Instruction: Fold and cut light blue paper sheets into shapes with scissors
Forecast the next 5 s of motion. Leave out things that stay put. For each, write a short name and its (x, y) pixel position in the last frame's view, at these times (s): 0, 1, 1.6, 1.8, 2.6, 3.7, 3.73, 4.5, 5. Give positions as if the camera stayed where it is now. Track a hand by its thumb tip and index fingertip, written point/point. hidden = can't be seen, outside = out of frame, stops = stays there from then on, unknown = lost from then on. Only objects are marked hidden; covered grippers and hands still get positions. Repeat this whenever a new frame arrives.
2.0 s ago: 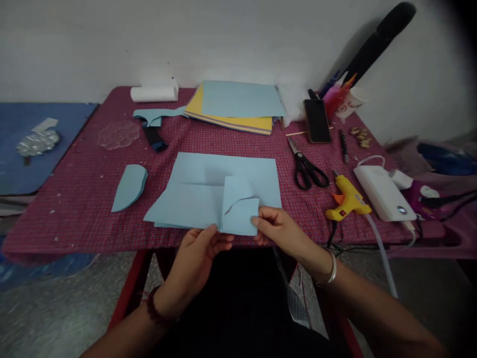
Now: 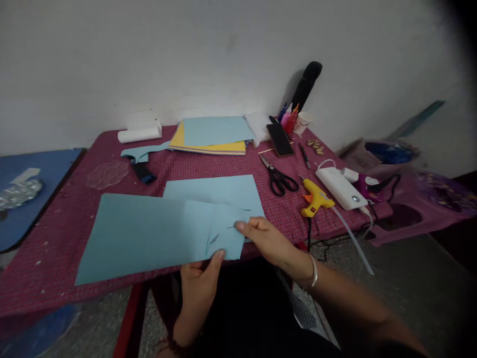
left hand: (223, 248)/(222, 245) (214, 240)/(216, 264) (209, 238)/(211, 262) (210, 238)/(211, 261) (225, 252)/(223, 256) (240, 267)/(241, 262) (240, 267)/(241, 263) (239, 267)/(239, 265) (239, 267)/(238, 268)
right hand: (236, 223)/(235, 239) (223, 238)/(223, 240) (221, 253)/(228, 267) (230, 246)/(237, 270) (234, 251)/(238, 264) (255, 258)/(264, 268) stops

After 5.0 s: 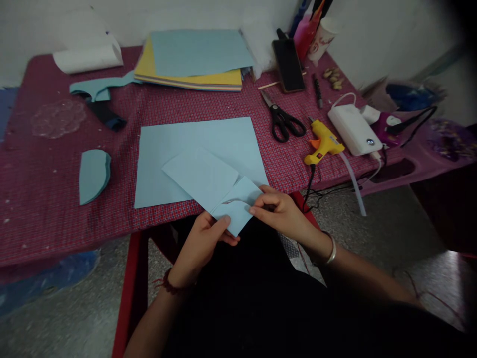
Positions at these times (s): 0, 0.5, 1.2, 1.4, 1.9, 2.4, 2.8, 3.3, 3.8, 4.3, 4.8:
left hand: (233, 216)/(233, 216) (233, 215)/(234, 217) (233, 214)/(235, 213) (230, 213)/(230, 215) (226, 209)/(226, 215) (228, 210)/(227, 220) (234, 219)/(232, 226) (220, 211)/(226, 224) (208, 197)/(224, 211) (213, 199)/(222, 214) (224, 212)/(225, 220)
right hand: (249, 209)/(259, 218) (249, 209)/(259, 218) (249, 208)/(258, 217) (255, 201)/(255, 187) (252, 205)/(248, 217) (237, 219)/(240, 231) (237, 217)/(241, 228) (237, 218)/(241, 228) (238, 224)/(244, 232) (238, 222)/(246, 231) (243, 213)/(248, 225)

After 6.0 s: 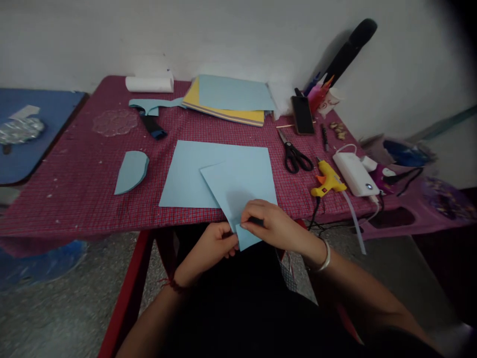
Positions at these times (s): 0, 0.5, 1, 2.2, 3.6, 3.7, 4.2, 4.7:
left hand: (243, 238)/(241, 243) (243, 239)/(245, 243) (244, 238)/(249, 240) (236, 228)/(240, 242) (239, 222)/(240, 236) stops

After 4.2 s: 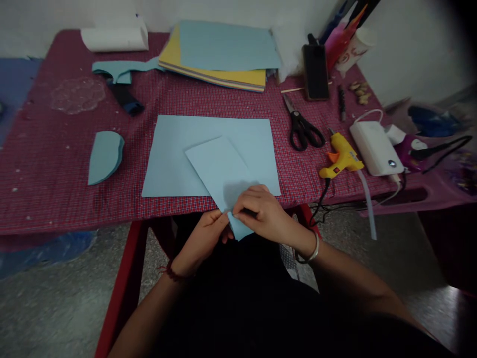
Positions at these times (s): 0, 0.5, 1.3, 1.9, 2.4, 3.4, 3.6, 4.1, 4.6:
left hand: (234, 211)/(235, 227) (236, 213)/(236, 228) (240, 221)/(238, 223) (254, 217)/(245, 227) (247, 222)/(237, 222) (246, 218)/(244, 216) (247, 221)/(245, 222) (243, 229)/(239, 233) (244, 222)/(242, 222)
right hand: (235, 213)/(237, 217) (234, 216)/(236, 216) (230, 208)/(233, 212) (250, 227)/(252, 244) (276, 201)/(276, 224) (263, 217)/(271, 227) stops

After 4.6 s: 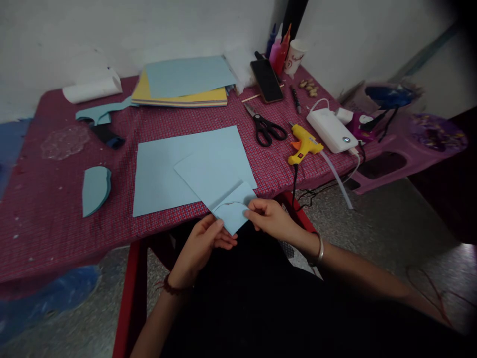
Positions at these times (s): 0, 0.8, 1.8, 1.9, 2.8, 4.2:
left hand: (227, 219)/(229, 220) (233, 225)/(233, 221) (231, 224)/(233, 220) (231, 225)/(233, 221) (224, 229)/(229, 226) (216, 215)/(218, 231)
right hand: (245, 213)/(254, 220) (243, 214)/(253, 222) (243, 215)/(252, 222) (242, 215)/(251, 222) (224, 214)/(220, 207) (227, 201)/(229, 201)

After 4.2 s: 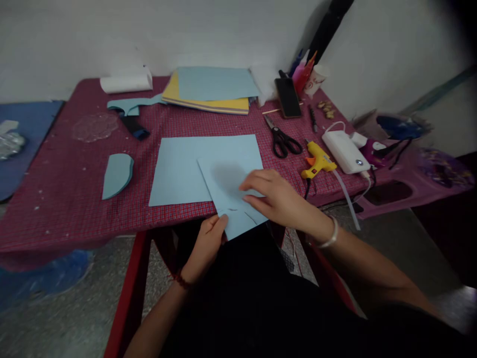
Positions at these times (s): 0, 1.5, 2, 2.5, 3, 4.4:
black-handled scissors: (280, 138) (280, 138) (280, 138) (280, 138) (279, 135) (220, 139)
left hand: (228, 214)/(229, 230) (240, 209)/(240, 224) (242, 208)/(242, 223) (248, 215)/(243, 224) (246, 224)/(243, 228) (187, 127)/(187, 126)
right hand: (246, 201)/(246, 202) (246, 230)/(248, 240) (243, 231)/(246, 240) (250, 233)/(253, 240) (280, 143)/(281, 136) (224, 142)/(214, 142)

